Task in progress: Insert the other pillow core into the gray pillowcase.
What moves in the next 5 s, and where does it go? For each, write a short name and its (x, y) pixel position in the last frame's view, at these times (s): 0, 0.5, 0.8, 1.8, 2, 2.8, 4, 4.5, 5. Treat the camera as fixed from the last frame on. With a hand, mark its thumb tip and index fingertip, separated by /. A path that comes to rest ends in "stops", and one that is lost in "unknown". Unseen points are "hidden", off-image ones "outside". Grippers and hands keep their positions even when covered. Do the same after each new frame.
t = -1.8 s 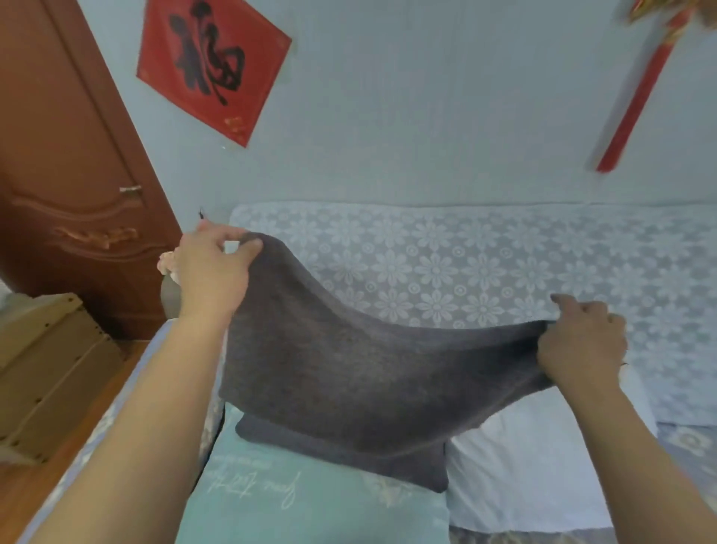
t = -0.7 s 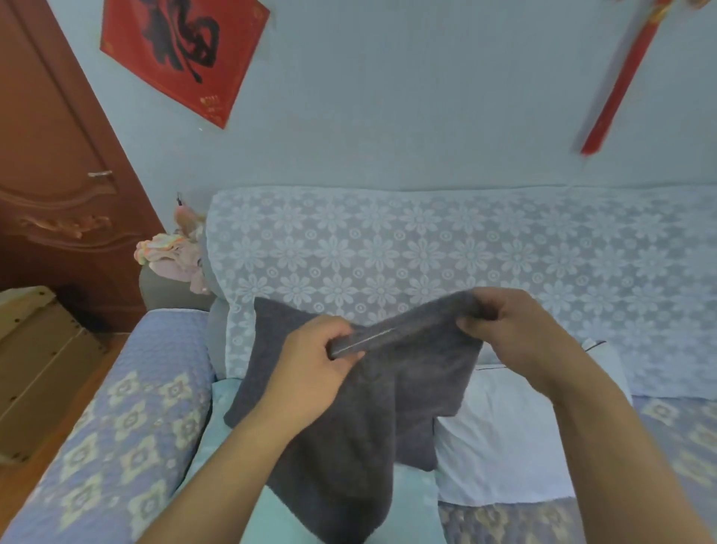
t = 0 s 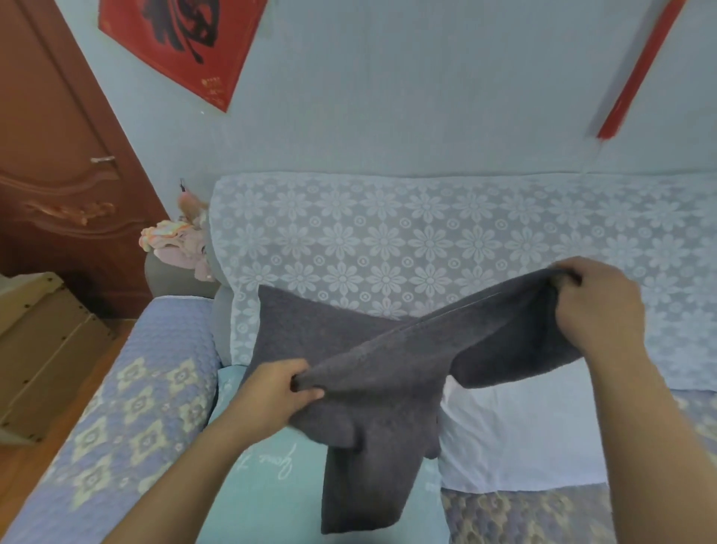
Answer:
gray zippered pillowcase: (403, 376) (404, 395) (362, 409) (390, 433) (383, 415) (440, 500) (451, 503) (448, 469) (485, 489)
white pillow core with red piping: (527, 426) (527, 426) (527, 426) (527, 426) (527, 426) (527, 426) (527, 426) (551, 384) (565, 351)
left hand: (323, 389)/(302, 391) (364, 365)/(374, 334) (358, 341)/(366, 324) (416, 342)/(423, 341) (380, 307)/(390, 303) (405, 416)/(408, 441) (346, 448)/(371, 451) (399, 460)/(387, 440) (443, 482)/(458, 464)
right hand: (572, 275)/(553, 267) (397, 353)/(385, 351) (381, 363)/(374, 344) (425, 349)/(422, 357) (465, 374)/(460, 381) (445, 376)/(441, 386) (583, 540)/(584, 534) (474, 408)/(474, 379) (557, 319)/(558, 313)

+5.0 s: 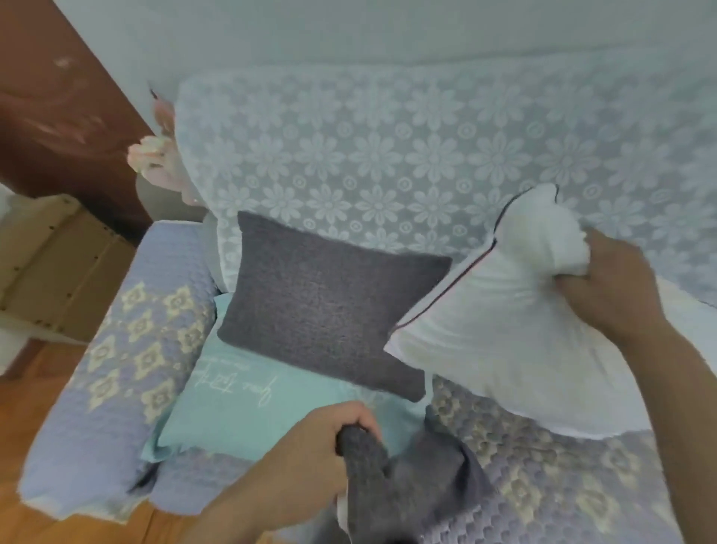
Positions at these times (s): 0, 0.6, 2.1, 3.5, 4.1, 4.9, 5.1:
gray zippered pillowcase: (409, 482) (153, 432) (52, 318) (90, 318) (114, 331) (117, 350) (119, 360)
white pillow core with red piping: (538, 337) (301, 274) (298, 281) stops
left hand: (362, 466)/(380, 450) (134, 375)/(129, 345) (1, 253)/(12, 245) (22, 217)/(37, 231) (64, 248)/(65, 234) (69, 279)/(85, 274) (61, 283)/(93, 268)
right hand: (570, 270)/(576, 261) (305, 317)/(307, 278) (135, 190)/(76, 162) (115, 181)/(120, 187) (126, 239)/(124, 247) (99, 277)/(130, 277) (117, 293)/(136, 285)

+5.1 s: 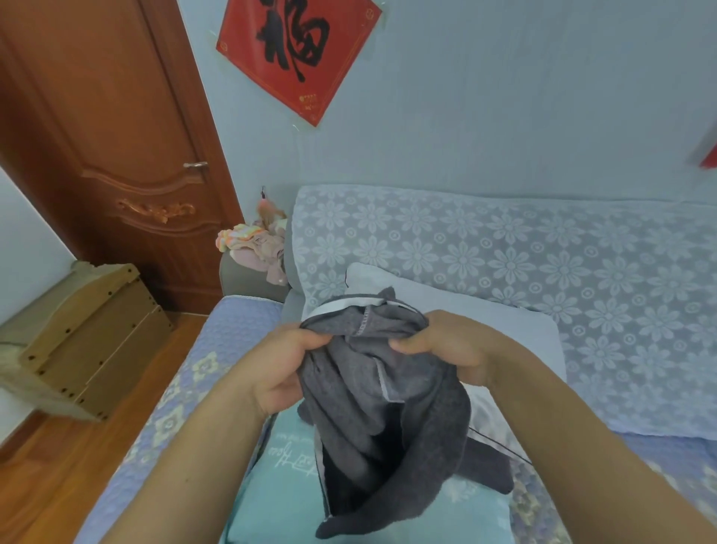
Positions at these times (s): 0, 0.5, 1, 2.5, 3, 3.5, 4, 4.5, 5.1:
gray zippered pillowcase: (381, 409) (376, 415) (366, 444) (330, 457) (299, 448) (247, 432) (251, 428) (303, 419) (344, 436)
white pillow core with red piping: (470, 359) (470, 359) (470, 359) (470, 359) (470, 359) (430, 354) (446, 339) (488, 328) (446, 293)
left hand: (337, 342)/(354, 333) (349, 361)/(356, 356) (360, 404)/(370, 386) (328, 401)/(331, 385) (281, 404)/(259, 396) (208, 405)/(190, 409) (219, 389)/(211, 382) (293, 335)/(281, 336) (350, 341)/(332, 337)
right hand: (389, 353)/(384, 348) (389, 356)/(375, 347) (365, 379)/(357, 368) (333, 404)/(338, 391) (304, 398)/(292, 390) (338, 391)/(341, 339) (390, 330)/(383, 327) (474, 240)/(471, 244) (420, 207)/(421, 215)

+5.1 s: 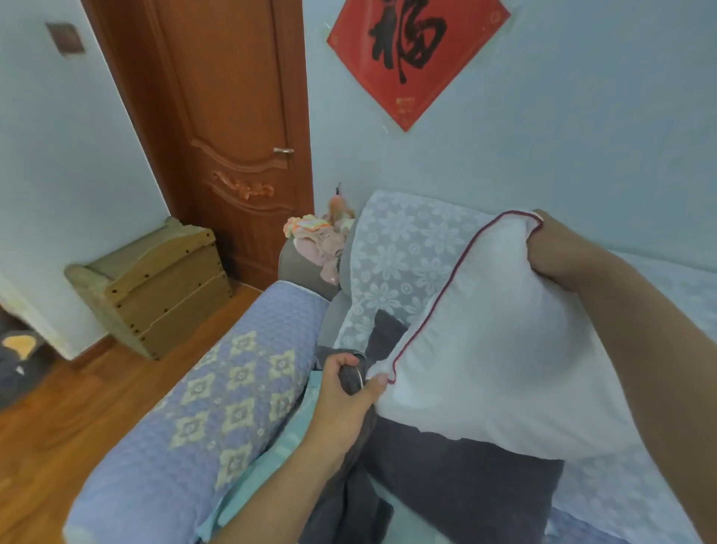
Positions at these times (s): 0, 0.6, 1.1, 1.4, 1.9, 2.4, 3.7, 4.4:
gray zippered pillowcase: (347, 482) (357, 456) (346, 427) (378, 418) (408, 404) (442, 395) (372, 355) (334, 342)
white pillow core with red piping: (510, 353) (520, 330) (529, 325) (536, 325) (547, 326) (560, 322) (414, 427) (307, 415)
left hand: (382, 375)/(364, 363) (387, 352)/(394, 357) (361, 357)/(378, 301) (391, 352)/(385, 348) (422, 343)/(439, 328) (454, 327)/(479, 327) (369, 308)/(357, 283) (285, 301)/(291, 284)
right hand: (502, 244)/(501, 254) (408, 384)/(398, 334) (427, 338)/(425, 335) (424, 333)/(424, 346) (440, 316)/(443, 333) (486, 264)/(494, 270) (513, 274)/(492, 289) (442, 344)/(442, 367)

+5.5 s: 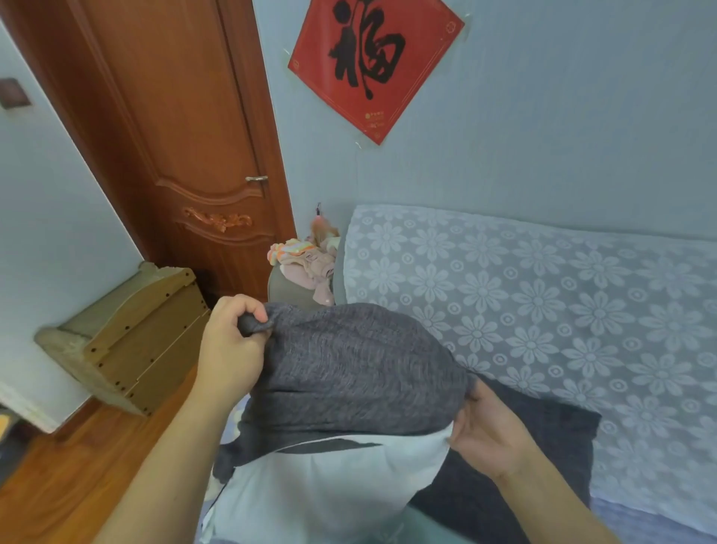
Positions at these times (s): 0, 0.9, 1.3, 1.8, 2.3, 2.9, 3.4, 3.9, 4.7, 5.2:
gray zippered pillowcase: (342, 376) (318, 372) (324, 338) (353, 339) (351, 373) (341, 450) (272, 437) (332, 349) (384, 498) (405, 521)
white pillow core with red piping: (325, 471) (326, 464) (327, 445) (340, 433) (335, 471) (354, 511) (309, 523) (437, 427) (472, 432) (421, 392)
left hand: (260, 329)/(264, 320) (354, 398)/(347, 371) (352, 390)/(353, 380) (362, 436)/(365, 431) (416, 405)/(410, 403) (432, 432)/(418, 398) (378, 425)/(365, 403) (369, 187)/(373, 193) (367, 445)/(392, 408) outside
right hand: (441, 376)/(428, 370) (405, 403)/(384, 404) (399, 364)/(382, 371) (424, 352)/(403, 346) (439, 391)/(416, 389) (460, 401)/(452, 385) (401, 426)/(396, 436) (407, 314)/(448, 249) (566, 500)/(640, 493) (477, 351)/(496, 352)

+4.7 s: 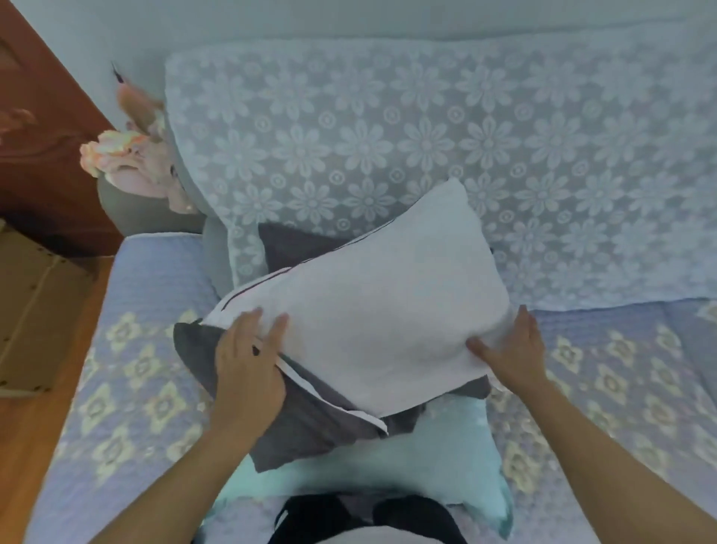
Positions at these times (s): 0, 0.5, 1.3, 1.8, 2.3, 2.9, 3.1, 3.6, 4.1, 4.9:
gray zippered pillowcase: (291, 409) (323, 413) (258, 465) (269, 460) (263, 453) (244, 458) (245, 462) (227, 462) (239, 467) (240, 462)
white pillow core with red piping: (375, 308) (310, 290) (217, 320) (252, 296) stops
left hand: (261, 365)/(280, 318) (345, 446)/(321, 438) (260, 417)/(234, 451) (297, 406)/(295, 409) (262, 396)/(261, 410) (252, 406)/(252, 413) (230, 442)/(233, 435) (238, 411)/(240, 418) (253, 439)/(262, 427) (245, 443)/(270, 426)
right hand: (466, 339)/(525, 310) (353, 228)/(379, 221) (246, 233)/(263, 189) (317, 434)/(282, 418) (293, 393)/(291, 405) (276, 400)/(274, 404) (275, 405)/(272, 411) (248, 402)/(264, 405) (261, 396)/(258, 396) (257, 394)/(246, 392)

